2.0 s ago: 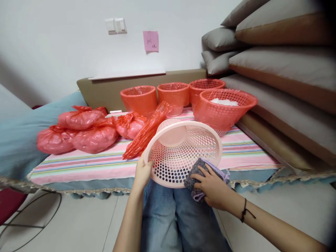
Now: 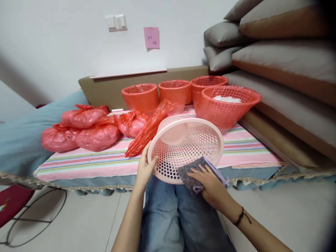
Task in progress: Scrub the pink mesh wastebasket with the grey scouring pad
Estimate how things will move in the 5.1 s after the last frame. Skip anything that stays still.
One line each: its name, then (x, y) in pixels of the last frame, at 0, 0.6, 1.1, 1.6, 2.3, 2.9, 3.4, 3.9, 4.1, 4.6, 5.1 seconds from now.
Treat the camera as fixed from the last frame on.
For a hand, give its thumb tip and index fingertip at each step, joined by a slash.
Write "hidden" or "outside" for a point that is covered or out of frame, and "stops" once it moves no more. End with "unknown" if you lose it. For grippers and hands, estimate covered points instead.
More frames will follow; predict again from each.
pink mesh wastebasket: (185, 148) (187, 149) (184, 149) (183, 149) (180, 148) (181, 149) (179, 149) (179, 150) (178, 150) (180, 150) (182, 149)
grey scouring pad: (197, 173) (169, 143) (165, 158) (185, 180) (190, 175) (171, 137) (168, 144) (171, 159) (173, 175) (192, 176) (180, 155)
left hand: (159, 157)/(153, 144) (161, 165)/(156, 151) (157, 160)/(153, 149) (153, 155)/(152, 146) (151, 156)/(150, 148) (151, 156)/(150, 148) (150, 158)/(145, 149) (150, 160)/(147, 150) (150, 160)/(147, 151) (151, 159)/(151, 150) (156, 155)/(154, 145)
right hand: (206, 190)/(187, 174) (163, 144)/(160, 137) (165, 167)/(157, 156) (192, 194)/(173, 188) (198, 189)/(177, 182) (170, 145)/(164, 134) (163, 149)/(160, 144) (170, 169)/(160, 158) (176, 188)/(161, 173) (195, 189)/(180, 183) (193, 162)/(176, 150)

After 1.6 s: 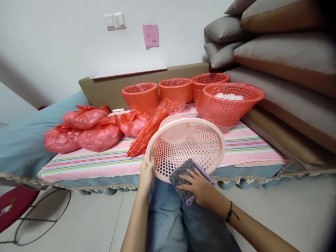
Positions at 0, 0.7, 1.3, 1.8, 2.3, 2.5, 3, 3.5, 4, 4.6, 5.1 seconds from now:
grey scouring pad: (187, 179) (193, 174) (172, 136) (169, 143) (172, 158) (175, 174) (195, 175) (182, 154) (167, 145) (166, 147) (176, 178)
left hand: (155, 154)/(153, 145) (152, 156)/(151, 148) (153, 156)/(151, 148) (152, 157)/(146, 149) (152, 159)/(148, 149) (152, 159)/(148, 150) (153, 159)/(152, 149) (158, 154)/(155, 144) (155, 163)/(153, 150) (157, 161)/(155, 150) (155, 160)/(152, 147)
right hand: (194, 193)/(175, 187) (201, 188)/(179, 181) (171, 144)/(165, 133) (165, 149)/(161, 143) (172, 168)/(162, 157) (178, 188)/(163, 173) (198, 188)/(182, 182) (196, 161)/(178, 149) (163, 151)/(160, 142) (160, 150)/(157, 144) (176, 198)/(163, 187)

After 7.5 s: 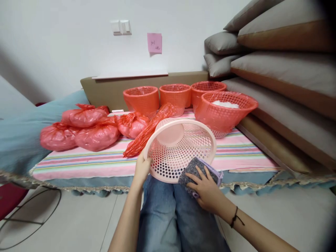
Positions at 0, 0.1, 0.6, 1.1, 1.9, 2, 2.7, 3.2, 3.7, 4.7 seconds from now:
pink mesh wastebasket: (181, 150) (180, 149) (186, 147) (185, 148) (183, 146) (182, 148) (188, 147) (186, 148) (188, 148) (185, 151)
grey scouring pad: (197, 176) (199, 174) (176, 135) (169, 142) (176, 176) (183, 175) (187, 146) (170, 144) (179, 152) (205, 176)
left hand: (153, 159)/(154, 146) (153, 156)/(154, 144) (164, 163)/(159, 151) (161, 162)/(156, 150) (158, 156)/(153, 148) (156, 154)/(153, 146) (167, 162)/(162, 153) (164, 166)/(159, 153) (165, 164)/(160, 151) (160, 154)/(159, 145)
right hand: (197, 196)/(184, 187) (199, 192)/(186, 184) (176, 138)/(172, 129) (163, 144)/(159, 141) (177, 194)/(162, 183) (183, 194)/(170, 186) (188, 138)/(184, 139) (167, 150)/(162, 143) unknown

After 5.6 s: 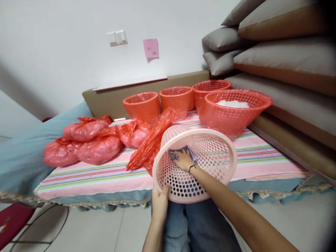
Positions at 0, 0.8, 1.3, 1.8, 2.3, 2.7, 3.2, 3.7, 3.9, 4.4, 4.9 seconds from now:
pink mesh wastebasket: (193, 163) (197, 161) (198, 161) (200, 161) (198, 161) (198, 162) (198, 162) stops
grey scouring pad: (180, 154) (199, 199) (202, 179) (183, 154) (182, 168) (206, 195) (198, 171) (184, 154) (184, 154) (183, 156) (196, 196)
left hand: (169, 184)/(161, 169) (167, 178)/(165, 161) (171, 176)/(162, 159) (174, 181)/(169, 165) (171, 181)/(167, 165) (168, 180)/(166, 164) (170, 174)/(163, 159) (169, 178)/(163, 165) (169, 178)/(163, 166) (169, 178)/(165, 164) (169, 181)/(165, 164)
right hand: (174, 160)/(171, 153) (203, 231)/(184, 209) (199, 176)/(192, 176) (173, 156)/(172, 148) (184, 178)/(174, 174) (214, 223)/(198, 213) (206, 171)/(197, 170) (179, 163)/(177, 156) (181, 165)/(176, 154) (179, 160)/(179, 155) (197, 213)/(182, 195)

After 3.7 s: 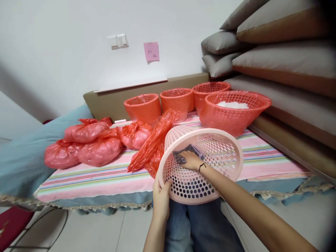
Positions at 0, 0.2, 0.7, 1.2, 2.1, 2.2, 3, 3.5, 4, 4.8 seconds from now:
pink mesh wastebasket: (198, 163) (198, 163) (200, 163) (199, 165) (199, 164) (196, 163) (191, 166) (186, 165) (185, 162) (190, 161)
grey scouring pad: (185, 155) (185, 154) (184, 156) (198, 197) (248, 214) (237, 214) (196, 188) (187, 176) (185, 181) (186, 180)
left hand: (170, 179)/(164, 166) (170, 178)/(164, 167) (170, 178)/(166, 164) (170, 181)/(167, 164) (171, 178)/(164, 161) (171, 180)/(162, 163) (160, 177)/(160, 168) (155, 174)/(156, 169) (156, 177)/(156, 170) (168, 185)/(160, 171)
right hand: (180, 164)/(178, 157) (182, 165)/(177, 154) (180, 161)/(180, 156) (199, 213)/(184, 195) (251, 203)/(242, 191) (249, 203)/(241, 192) (201, 177)/(197, 175) (195, 166)/(191, 163) (179, 198)/(171, 179) (182, 198)/(174, 179)

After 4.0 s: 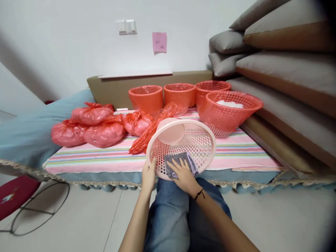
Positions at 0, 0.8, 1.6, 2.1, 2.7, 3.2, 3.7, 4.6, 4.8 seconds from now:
pink mesh wastebasket: (181, 148) (185, 148) (188, 149) (188, 149) (186, 148) (187, 148) (186, 149) (186, 148) (182, 148)
grey scouring pad: (178, 164) (179, 163) (177, 142) (176, 148) (194, 172) (189, 154) (174, 143) (183, 173) (195, 171)
left hand: (156, 157)/(156, 152) (165, 165)/(158, 154) (162, 155)/(161, 145) (164, 160)/(161, 149) (159, 156)/(159, 147) (162, 156)/(155, 144) (161, 161)/(158, 150) (159, 153)/(159, 144) (155, 150)/(159, 139)
right hand: (172, 176)/(167, 161) (175, 176)/(170, 161) (170, 147)/(167, 142) (171, 154)/(168, 149) (190, 188)/(183, 183) (188, 148)/(184, 150) (167, 146)/(165, 140) (186, 187)/(173, 182) (195, 190)/(187, 183)

